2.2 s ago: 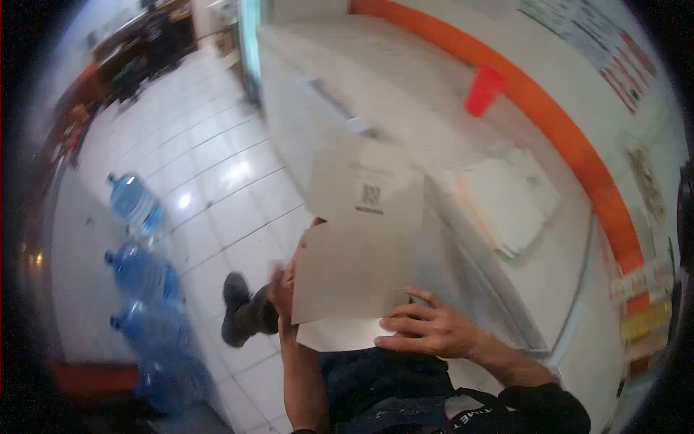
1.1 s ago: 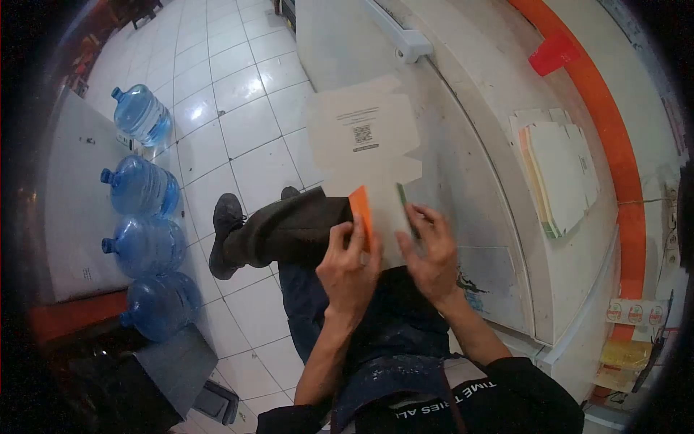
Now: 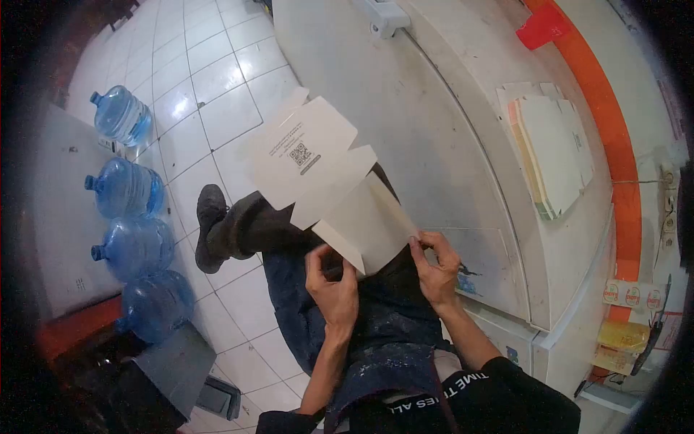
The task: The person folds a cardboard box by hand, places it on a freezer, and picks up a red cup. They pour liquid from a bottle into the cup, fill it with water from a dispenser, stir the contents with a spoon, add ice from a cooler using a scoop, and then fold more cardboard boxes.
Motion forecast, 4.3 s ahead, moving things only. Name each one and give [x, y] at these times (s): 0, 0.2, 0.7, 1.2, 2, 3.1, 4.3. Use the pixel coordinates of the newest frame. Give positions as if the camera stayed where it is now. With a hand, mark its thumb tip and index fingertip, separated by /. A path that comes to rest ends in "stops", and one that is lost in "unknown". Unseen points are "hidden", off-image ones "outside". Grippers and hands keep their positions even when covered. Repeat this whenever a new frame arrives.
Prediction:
folding cardboard box with yellow and orange print: [334, 190] [338, 187] [376, 165] [324, 216] [329, 200] [369, 242] [354, 223]
left hand: [352, 250]/[343, 249] [370, 268]/[363, 273] [380, 246]/[364, 230] [392, 215]/[385, 223] [362, 223]/[354, 216] [357, 229]/[355, 189] [284, 200]/[293, 207]
right hand: [413, 240]/[420, 237] [413, 236]/[419, 231] [403, 247]/[404, 230] [425, 251]/[424, 240] [418, 235]/[419, 222] [406, 214]/[395, 202] [306, 260]/[302, 230]

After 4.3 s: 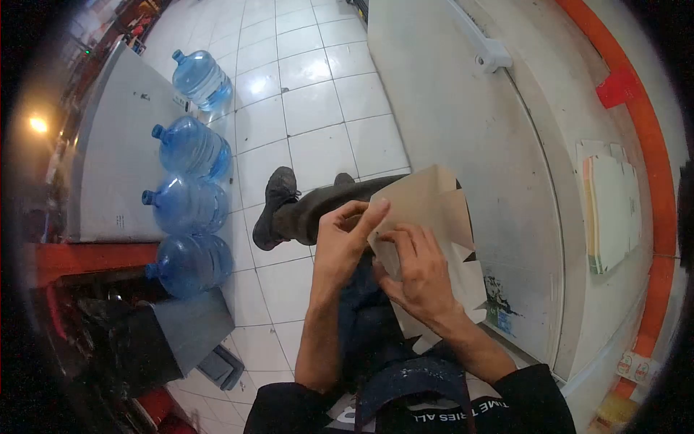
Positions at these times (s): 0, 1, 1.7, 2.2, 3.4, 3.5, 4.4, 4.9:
folding cardboard box with yellow and orange print: [436, 237] [421, 224] [415, 231] [415, 262] [412, 244] [417, 224] [403, 211] [395, 205]
left hand: [380, 198]/[382, 208] [374, 238]/[373, 224] [353, 234]/[351, 207] [373, 232]/[372, 227] [391, 324]/[373, 314] [406, 299]/[396, 291] [436, 272]/[438, 272] [438, 283]/[438, 267]
right hand: [380, 259]/[386, 231] [397, 233]/[393, 233] [394, 252]/[389, 251] [410, 243]/[402, 248] [437, 293]/[417, 290] [438, 275]/[437, 255] [455, 270]/[454, 270] [449, 269]/[449, 269]

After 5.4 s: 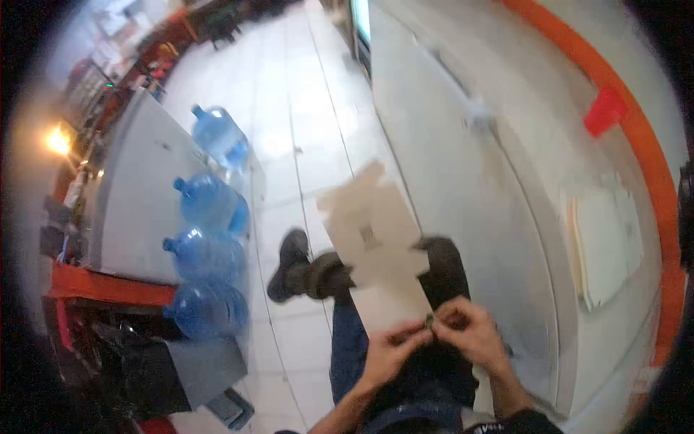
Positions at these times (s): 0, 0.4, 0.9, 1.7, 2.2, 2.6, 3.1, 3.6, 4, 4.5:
folding cardboard box with yellow and orange print: [380, 263] [360, 259] [368, 287] [401, 266] [413, 326] [420, 306] [422, 328] [418, 327] [413, 304] [396, 298]
left hand: [426, 334]/[427, 322] [413, 319]/[416, 311] [433, 341]/[430, 302] [421, 287]/[421, 270] [415, 274]/[410, 255] [407, 278]/[413, 282] [423, 291]/[428, 282] [435, 304]/[433, 289] [435, 306]/[435, 293] [429, 309]/[431, 293]
right hand: [435, 322]/[439, 318] [426, 322]/[424, 315] [445, 276]/[449, 270] [450, 284]/[458, 263] [431, 302]/[442, 270] [418, 308]/[437, 278] [455, 292]/[452, 292] [447, 294]/[445, 292] [445, 293]/[448, 300] [441, 302]/[441, 302]

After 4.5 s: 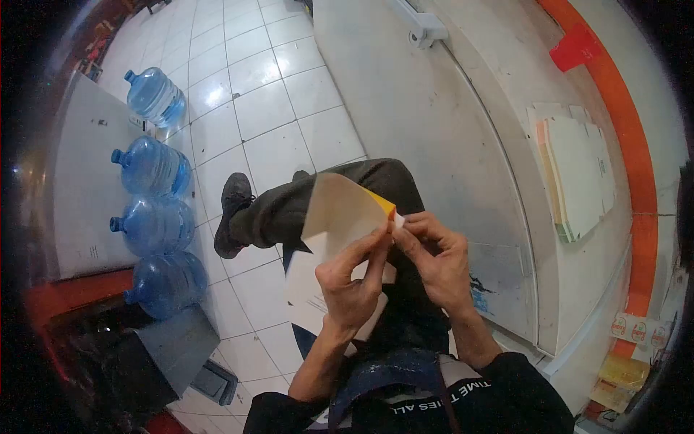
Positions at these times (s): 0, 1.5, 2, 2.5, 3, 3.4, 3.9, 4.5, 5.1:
folding cardboard box with yellow and orange print: [345, 233] [339, 242] [340, 240] [376, 228] [386, 215] [392, 218] [370, 219] [390, 206] [352, 220]
left hand: [385, 243]/[385, 224] [386, 288]/[383, 278] [317, 248]/[302, 239] [331, 230]/[335, 214] [361, 234]/[347, 207] [350, 225]/[359, 212] [343, 214]/[356, 216] [384, 236]/[377, 215] [370, 228]/[368, 218]
right hand: [398, 233]/[399, 233] [392, 249]/[405, 218] [398, 259]/[398, 247] [408, 238]/[408, 230] [414, 226]/[424, 234] [419, 225]/[426, 232] [425, 220]/[413, 225] [407, 210]/[410, 208] [393, 241]/[405, 233]

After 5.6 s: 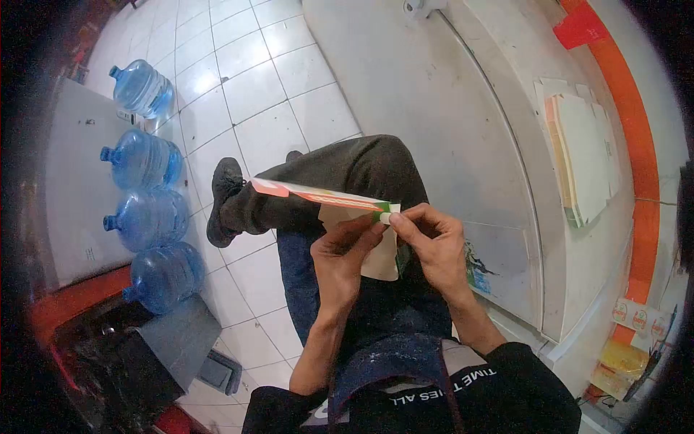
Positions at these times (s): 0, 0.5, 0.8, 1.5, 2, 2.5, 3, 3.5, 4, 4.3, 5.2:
folding cardboard box with yellow and orange print: [349, 208] [324, 207] [343, 188] [373, 254] [368, 236] [352, 223] [349, 234] [355, 236] [354, 234] [350, 235] [422, 239]
left hand: [379, 228]/[374, 215] [378, 236]/[375, 221] [384, 241]/[379, 223] [333, 254]/[338, 255] [350, 264]/[358, 237] [382, 251]/[379, 227] [371, 245]/[374, 235] [370, 244]/[376, 234] [371, 246]/[377, 233] [374, 248]/[374, 235] [422, 342]/[409, 282]
right hand: [395, 216]/[395, 221] [392, 218]/[394, 223] [393, 217]/[396, 205] [394, 234]/[392, 205] [413, 205]/[410, 205] [404, 216]/[407, 213] [387, 238]/[390, 228] [383, 235]/[393, 229] [388, 238]/[396, 227] [388, 246]/[391, 233] [416, 362]/[546, 187]

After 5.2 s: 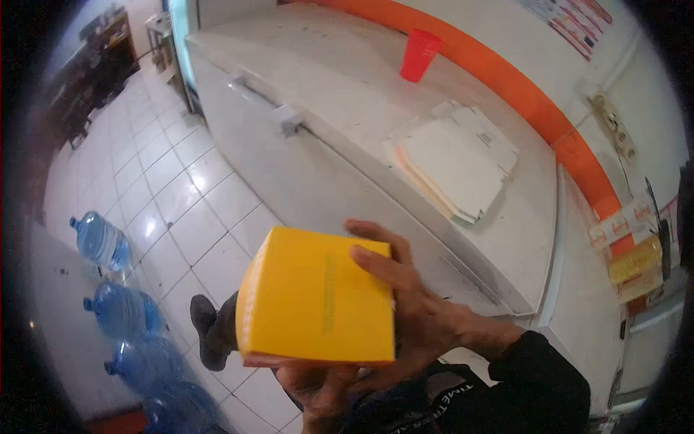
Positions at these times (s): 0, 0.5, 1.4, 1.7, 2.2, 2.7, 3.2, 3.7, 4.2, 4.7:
folding cardboard box with yellow and orange print: [320, 298] [566, 134] [533, 144] [533, 144] [533, 144] [533, 144] [533, 144] [533, 144] hidden hidden
red plastic cup: [419, 55] [419, 55] [419, 55] [419, 55] [419, 55] [414, 52] [155, 28] [90, 65] hidden hidden
left hand: [342, 358]/[317, 324] [367, 342]/[367, 314] [327, 319]/[327, 303] [299, 329]/[299, 315] [279, 322]/[245, 311] [264, 305]/[249, 308] [110, 251]/[109, 264] [88, 59]/[85, 54] unknown
right hand: [357, 376]/[344, 236] [581, 128]/[592, 103] [438, 223]/[452, 158] [437, 222]/[453, 158] [435, 72]/[463, 37] [406, 35]/[417, 25] [140, 28]/[149, 10] unknown

